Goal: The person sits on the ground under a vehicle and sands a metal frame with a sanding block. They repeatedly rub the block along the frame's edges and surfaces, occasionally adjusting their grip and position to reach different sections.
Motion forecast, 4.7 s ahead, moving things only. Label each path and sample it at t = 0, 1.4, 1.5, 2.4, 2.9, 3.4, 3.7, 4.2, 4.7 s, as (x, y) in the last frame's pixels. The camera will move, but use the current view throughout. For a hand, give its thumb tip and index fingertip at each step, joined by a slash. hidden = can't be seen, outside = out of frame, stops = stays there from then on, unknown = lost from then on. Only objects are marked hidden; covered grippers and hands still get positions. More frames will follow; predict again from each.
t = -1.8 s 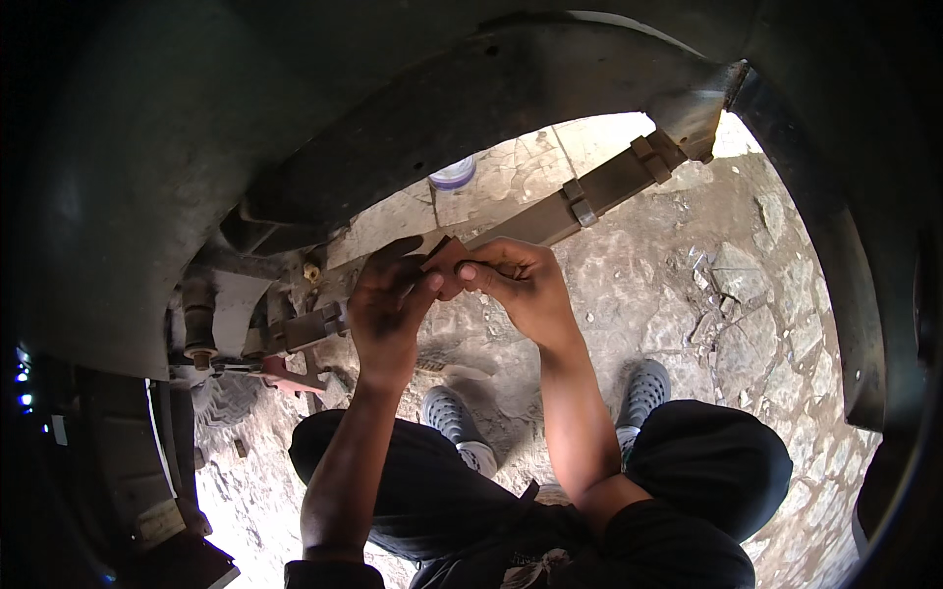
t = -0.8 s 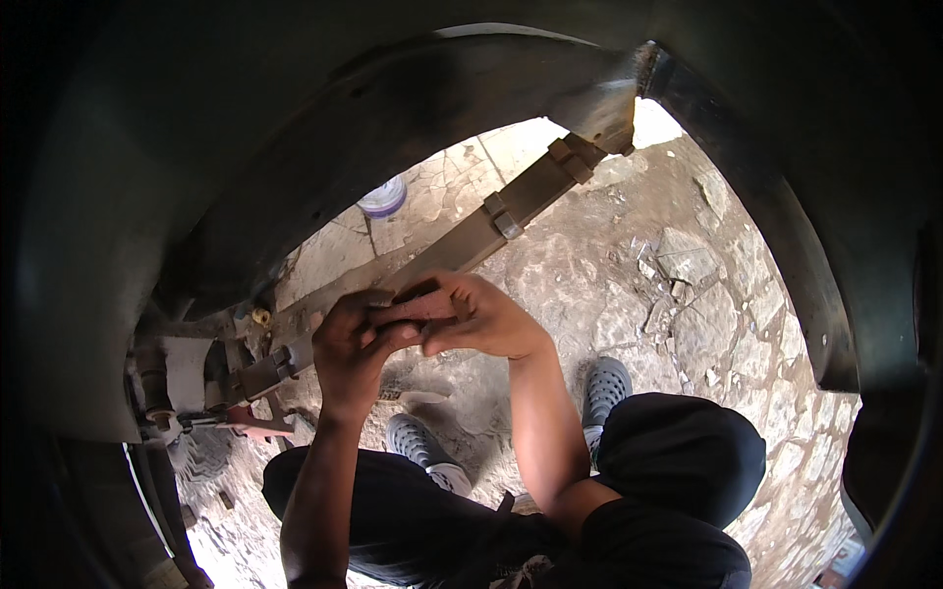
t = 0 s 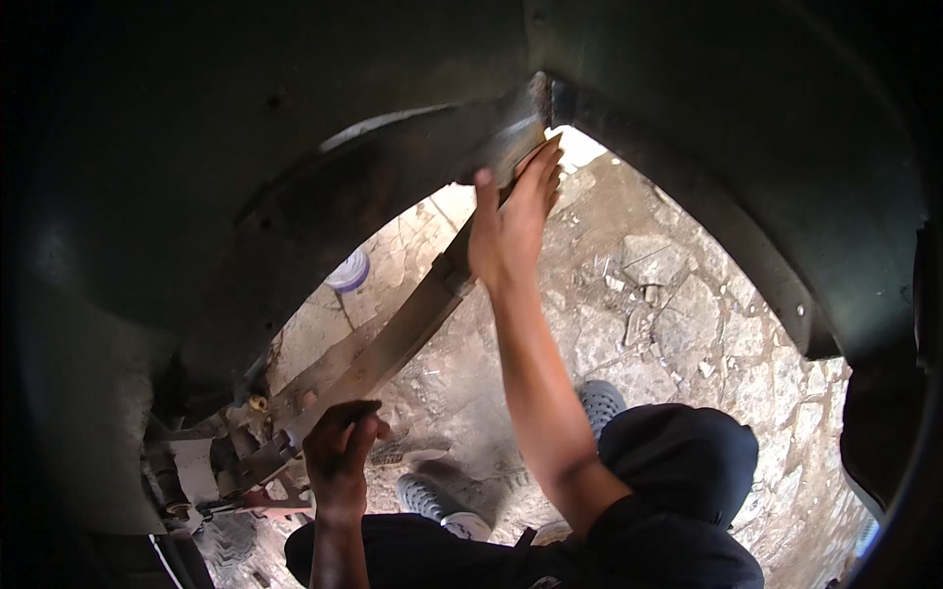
reddish-brown folded sandpaper: (533, 156) (474, 181) (530, 147) (528, 162) (518, 188) (508, 188) (531, 167) (520, 174) (540, 158)
left hand: (372, 418)/(373, 405) (333, 469)/(330, 454) (325, 466)/(320, 451) (358, 490)/(345, 475) (374, 487)/(374, 471) (375, 489)/(375, 470) (403, 497)/(395, 464) (401, 482)/(389, 451) (398, 502)/(387, 459)
right hand: (466, 181)/(552, 152) (403, 230)/(500, 166) (452, 169)/(547, 133) (449, 192)/(551, 153) (467, 208)/(545, 174) (462, 205)/(537, 170) (482, 180)/(557, 155) (462, 201)/(546, 160) (488, 166)/(566, 142)

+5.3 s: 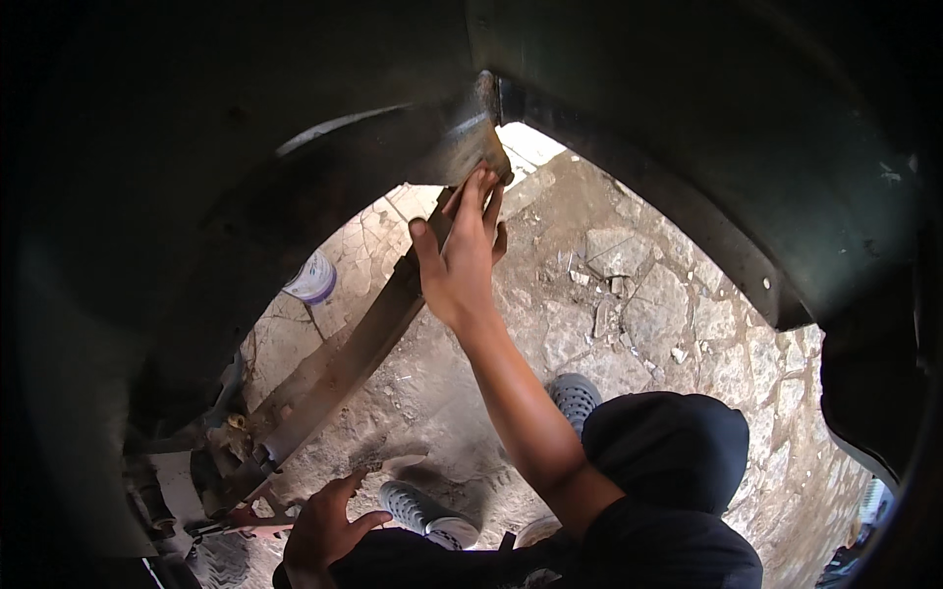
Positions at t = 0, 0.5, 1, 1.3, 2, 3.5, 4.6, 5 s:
reddish-brown folded sandpaper: (464, 190) (500, 148) (484, 170) (495, 156) (471, 186) (475, 148) (481, 147) (474, 152)
left hand: (390, 517)/(360, 472) (410, 531)/(387, 477) (398, 529)/(375, 485) (392, 524)/(373, 490) (358, 506)/(354, 496) (371, 500)/(368, 484) (363, 491)/(354, 469) (374, 494)/(364, 472)
right hand: (411, 224)/(488, 173) (446, 171)/(520, 142) (446, 186)/(506, 158) (446, 175)/(512, 146) (417, 212)/(497, 158) (409, 180)/(492, 128) (418, 166)/(506, 128) (406, 184)/(494, 137)

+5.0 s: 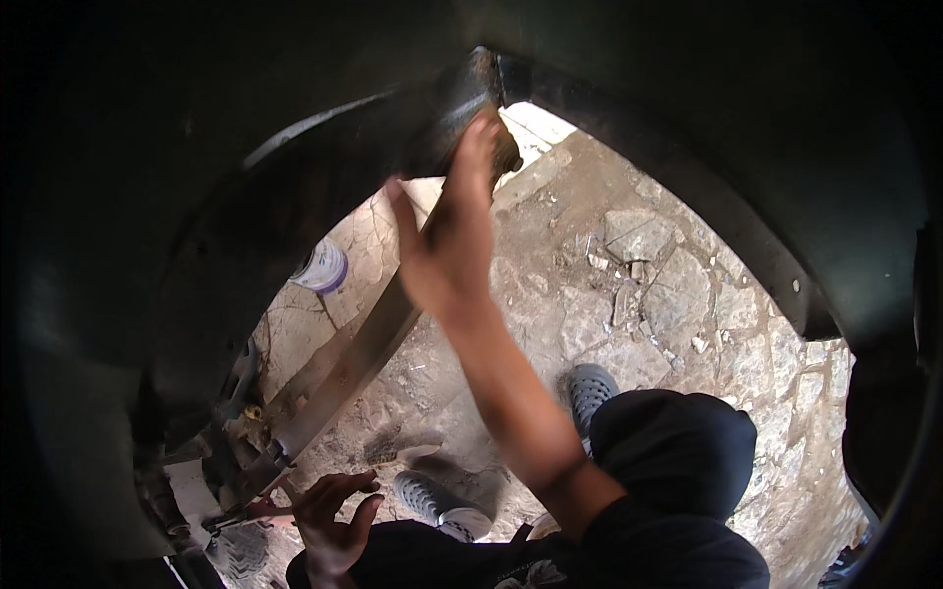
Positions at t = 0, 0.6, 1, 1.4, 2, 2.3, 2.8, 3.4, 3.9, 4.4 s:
reddish-brown folded sandpaper: (469, 140) (462, 167) (495, 142) (469, 158) (486, 140) (469, 160) (396, 193) (360, 228) (454, 270) (324, 404)
left hand: (380, 497)/(369, 476) (368, 493)/(353, 467) (371, 493)/(360, 484) (372, 497)/(362, 488) (374, 495)/(360, 475) (376, 493)/(363, 470) (408, 496)/(404, 473) (406, 498)/(403, 479) (403, 486)/(401, 469) (326, 448)/(327, 420)
right hand: (395, 180)/(491, 121) (407, 187)/(496, 126) (444, 143)/(524, 119) (420, 168)/(492, 128) (435, 148)/(512, 120) (409, 188)/(499, 137) (346, 244)/(442, 165) (384, 277)/(373, 234) (459, 284)/(469, 272) (332, 392)/(332, 384)

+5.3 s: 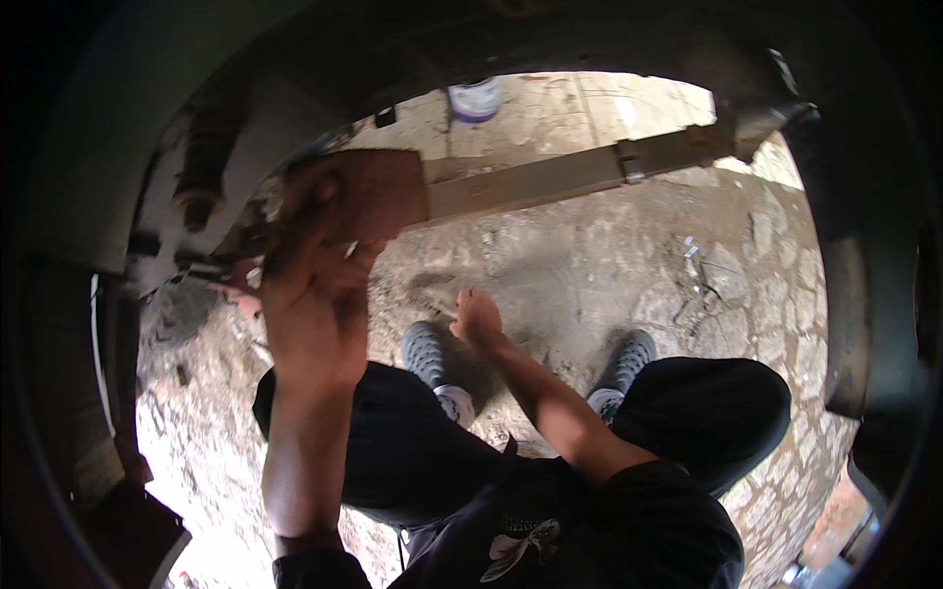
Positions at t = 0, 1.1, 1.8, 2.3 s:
reddish-brown folded sandpaper: (361, 194) (433, 274) (406, 320) (349, 323)
wire brush: (446, 309) (700, 127) (709, 183) (704, 179)
left hand: (299, 220)/(321, 171) (418, 278)/(427, 278) (377, 340)/(391, 287) (321, 340)/(352, 306)
right hand: (456, 312)/(462, 300) (717, 168)/(706, 122) (710, 231)/(717, 183) (721, 239)/(709, 183)

